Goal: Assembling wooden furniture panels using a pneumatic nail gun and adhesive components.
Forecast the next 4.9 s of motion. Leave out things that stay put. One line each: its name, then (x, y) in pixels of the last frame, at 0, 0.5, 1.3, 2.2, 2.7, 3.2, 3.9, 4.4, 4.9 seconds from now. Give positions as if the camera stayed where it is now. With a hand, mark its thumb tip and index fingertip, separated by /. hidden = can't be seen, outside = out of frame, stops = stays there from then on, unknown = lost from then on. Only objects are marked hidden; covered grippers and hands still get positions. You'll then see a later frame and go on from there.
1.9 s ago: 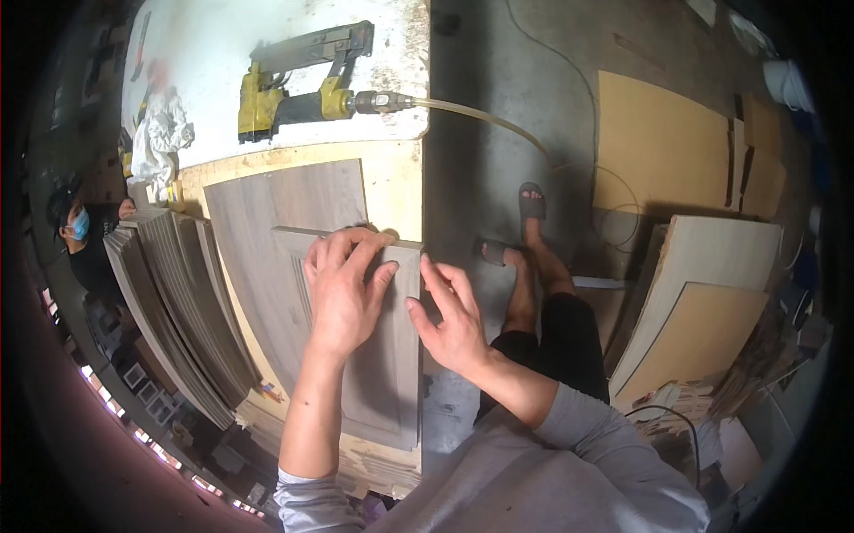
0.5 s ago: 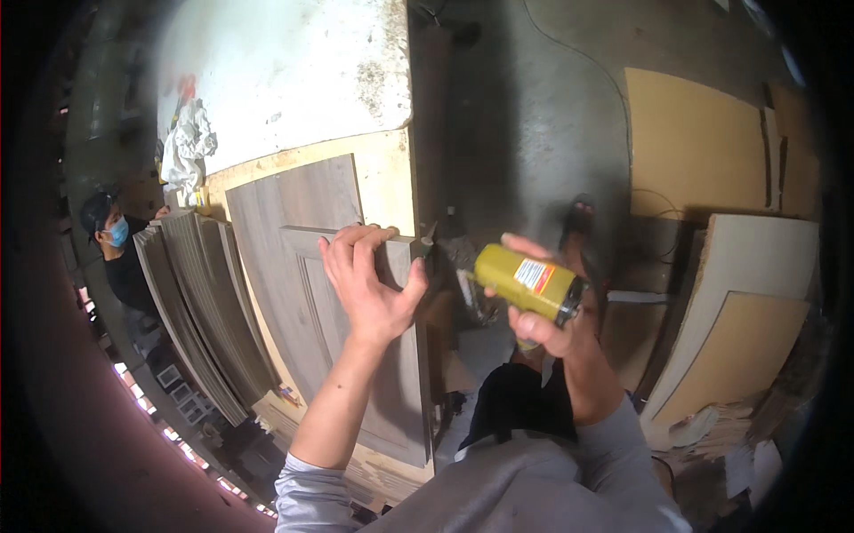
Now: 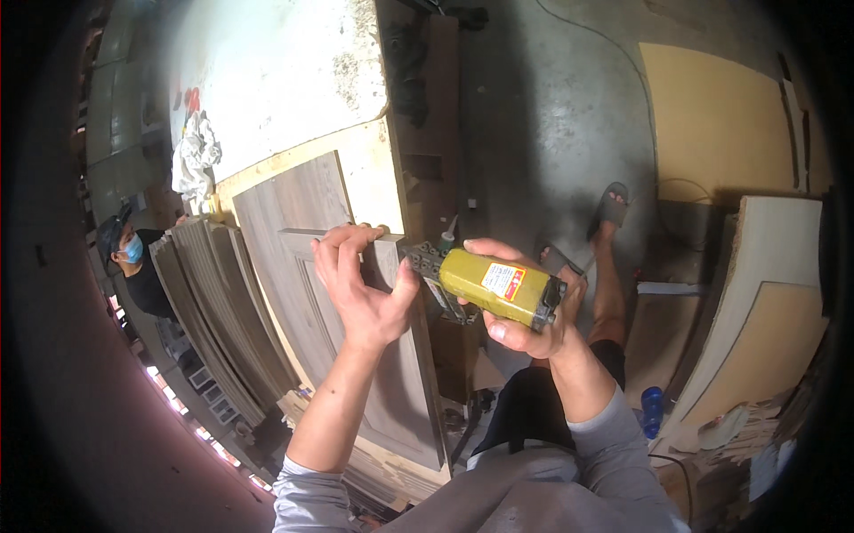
yellow pneumatic nail gun: (487, 285) (486, 282) (597, 268) (491, 307) (489, 313) (537, 282) (275, 77) stops
grey wood-grain framed cabinet door: (371, 349) (362, 344) (348, 375) (351, 375) (352, 375) (351, 384) (368, 362) (408, 359) (404, 335)
left hand: (403, 269)/(378, 234) (413, 266)/(380, 234) (495, 377)/(473, 353) (435, 323)/(396, 304) (432, 324)/(392, 306) (432, 314)/(393, 297) (443, 394)/(433, 397) (414, 402)/(420, 403) (351, 319)/(348, 313)
right hand: (491, 329)/(471, 247) (496, 327)/(472, 244) (613, 304)/(590, 220) (512, 347)/(470, 283) (509, 353)/(469, 287) (545, 327)/(504, 244) (347, 265)/(339, 241) (498, 407)/(494, 384) (457, 297)/(488, 307)

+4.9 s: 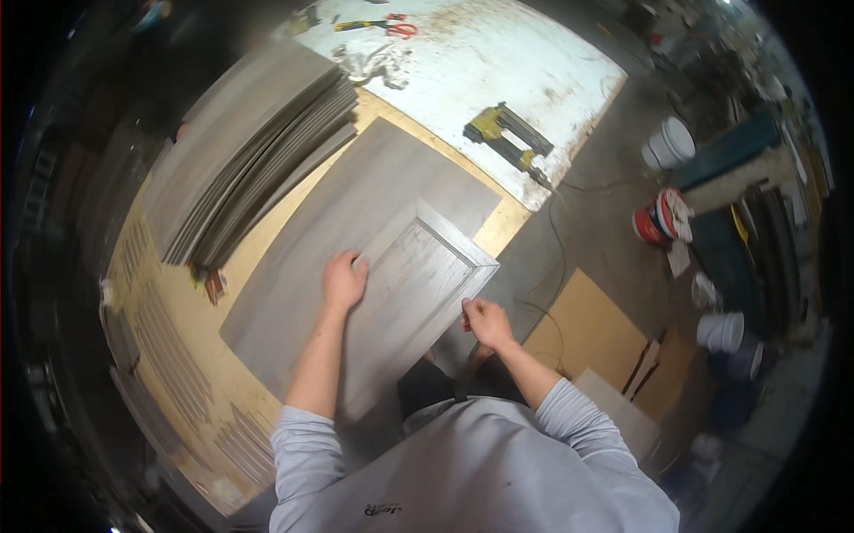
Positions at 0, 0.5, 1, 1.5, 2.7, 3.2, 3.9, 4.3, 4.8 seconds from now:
yellow pneumatic nail gun: (507, 136) (507, 136) (507, 136) (505, 137) (508, 307) (508, 307) (512, 317) (511, 342) (508, 335)
grey wood-grain framed cabinet door: (398, 300) (396, 306) (424, 286) (432, 282) (439, 301) (442, 299) (440, 304) (386, 319) (375, 317)
left hand: (364, 261)/(357, 256) (377, 241)/(371, 235) (473, 288)/(478, 257) (474, 284)/(477, 258) (464, 273)/(472, 252) (465, 274)/(472, 253) (467, 280)/(473, 259) (449, 370)/(455, 348) (430, 315)/(420, 294)
right hand: (465, 298)/(465, 317) (461, 306)/(463, 321) (517, 265)/(518, 264) (495, 146)/(489, 128) (504, 324)/(502, 288) (504, 325)/(502, 289) (514, 335)/(509, 298) (517, 357)/(515, 325) (516, 352)/(507, 318)

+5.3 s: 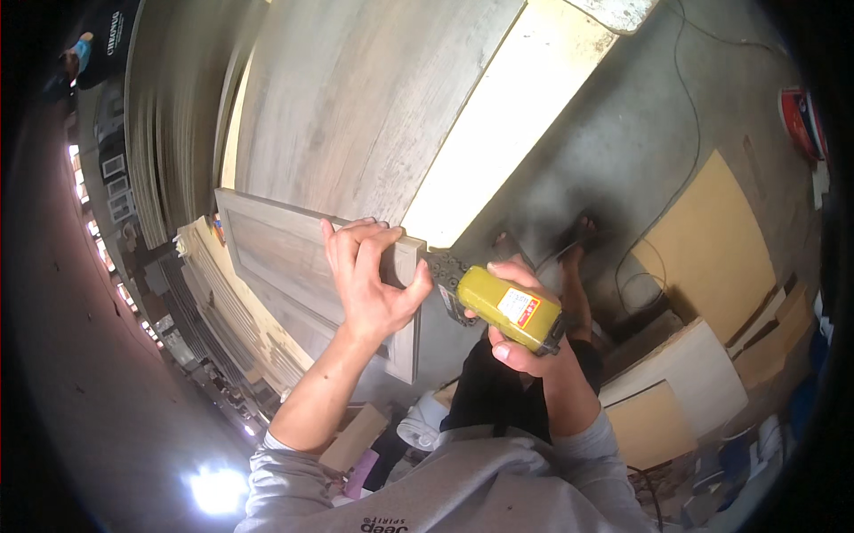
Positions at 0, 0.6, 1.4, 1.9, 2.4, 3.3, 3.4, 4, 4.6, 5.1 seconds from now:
yellow pneumatic nail gun: (499, 304) (498, 304) (479, 3) outside stops
grey wood-grain framed cabinet door: (310, 277) (309, 276) (326, 245) (370, 187) (391, 181) (338, 202) (344, 199) (359, 198) (355, 233) (373, 225)
left hand: (418, 266)/(397, 234) (416, 268)/(398, 235) (395, 337)/(358, 330) (516, 303)/(531, 289) (286, 258)/(294, 258) (290, 326)/(308, 312) (302, 327)/(312, 313) (348, 331)/(326, 319) (326, 329)/(315, 326) (339, 297)/(344, 288)
right hand: (495, 346)/(490, 267) (494, 346)/(489, 272) (501, 51)/outside (433, 65)/(426, 12) (479, 66)/(503, 30) (388, 38)/(410, 36) (411, 68)/(420, 49) (466, 118)/(424, 97) (397, 191)/(381, 153) (351, 189)/(350, 163)

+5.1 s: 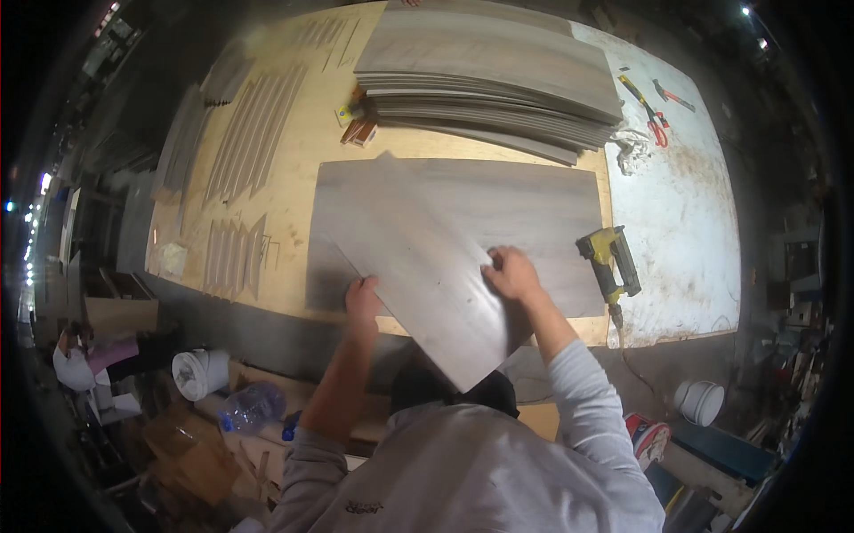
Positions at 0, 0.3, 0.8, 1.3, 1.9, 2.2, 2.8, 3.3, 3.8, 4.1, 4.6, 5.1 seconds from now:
yellow pneumatic nail gun: (608, 261) (608, 261) (608, 261) (608, 261) (608, 261) (608, 261) (608, 261) (611, 260) (594, 327) (584, 323) (583, 324) (578, 327)
grey wood-grain framed cabinet door: (427, 266) (437, 267) (429, 244) (432, 256) (454, 231) (457, 234) (454, 260) (448, 251) stops
left hand: (377, 279)/(378, 275) (397, 222)/(384, 219) (357, 325)/(335, 297) (338, 343)/(328, 322) (338, 267)/(336, 246) (342, 272)/(340, 250) (333, 284)/(328, 257) (508, 311)/(524, 288) (527, 308)/(537, 288) (530, 308)/(539, 287) stops
right hand: (485, 268)/(492, 255) (464, 325)/(470, 319) (537, 252)/(534, 229) (550, 281)/(544, 256) (557, 307)/(562, 286) (560, 309)/(566, 288) (560, 315)/(575, 287) (587, 264)/(606, 233) (594, 325)/(596, 298) (579, 322)/(580, 295) (576, 324)/(579, 297) (570, 327)/(574, 298)

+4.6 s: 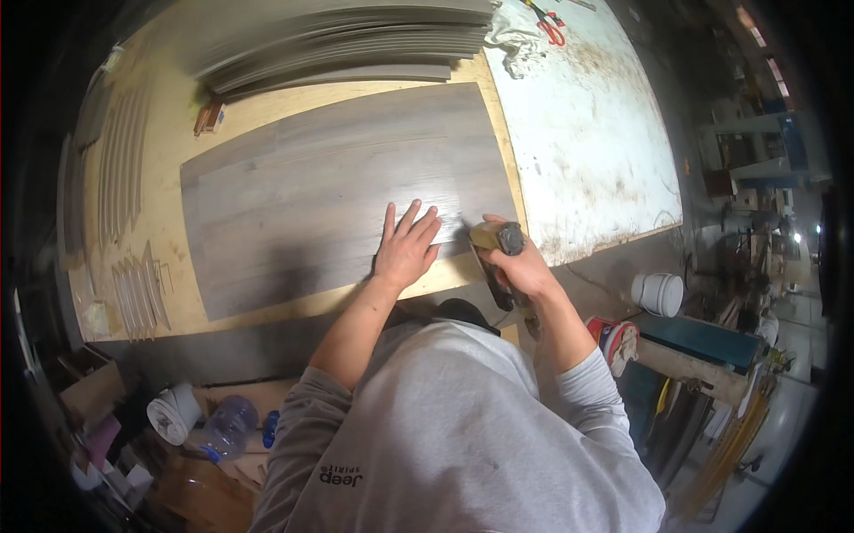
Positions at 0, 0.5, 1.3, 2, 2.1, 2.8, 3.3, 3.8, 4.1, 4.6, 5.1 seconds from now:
yellow pneumatic nail gun: (496, 253) (491, 258) (413, 272) (241, 275) (242, 275) (230, 268) (228, 268) (230, 263) (274, 237) (227, 181) (225, 177)
grey wood-grain framed cabinet door: (334, 211) (334, 211) (306, 209) (285, 224) (283, 224) (272, 230) (262, 236) (254, 237) (255, 218) (247, 205) (247, 205)
left hand: (436, 247)/(439, 222) (438, 248)/(440, 222) (241, 280)/(224, 264) (233, 282)/(228, 279) (233, 281)/(229, 281) (233, 277)/(232, 279) (232, 276)/(232, 280) (231, 277)/(231, 278) (228, 228)/(226, 220) (226, 205)/(222, 201) (226, 207)/(221, 201)
right hand: (486, 256)/(484, 223) (481, 262)/(479, 226) (396, 284)/(389, 236) (229, 296)/(222, 263) (230, 296)/(222, 262) (218, 290)/(212, 258) (216, 290)/(210, 259) (213, 284)/(212, 248) (242, 245)/(258, 201) (201, 191)/(214, 162) (200, 185)/(211, 161)

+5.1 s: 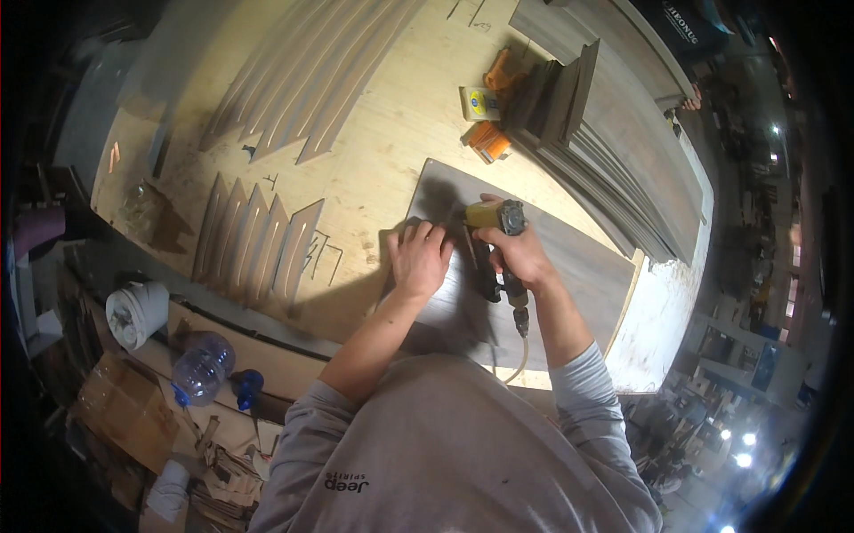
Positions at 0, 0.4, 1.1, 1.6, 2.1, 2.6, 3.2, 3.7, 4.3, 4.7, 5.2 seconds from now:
yellow pneumatic nail gun: (494, 236) (491, 234) (498, 230) (547, 357) (618, 343) (624, 309) (622, 320) (620, 321) (601, 357) (509, 316) (463, 285)
grey wood-grain framed cabinet door: (507, 280) (507, 280) (507, 280) (528, 301) (521, 296) (525, 294) (524, 293) (527, 295) (506, 285) (512, 289) (506, 297)
left hand: (449, 242)/(442, 229) (450, 242)/(442, 228) (447, 240)/(440, 227) (420, 318)/(427, 285) (369, 304)/(378, 277) (374, 309)/(379, 284) (370, 306)/(379, 282) (375, 307)/(385, 284) (381, 251)/(371, 248) (414, 269)/(405, 265) (423, 284)/(414, 277)
right hand: (482, 234)/(482, 202) (479, 233)/(479, 201) (486, 225)/(490, 193) (537, 361)/(546, 325) (617, 342)/(622, 320) (625, 308)/(623, 286) (624, 320)/(623, 296) (621, 322)/(621, 297) (601, 358)/(602, 329) (505, 325)/(494, 282) (445, 292)/(445, 252)

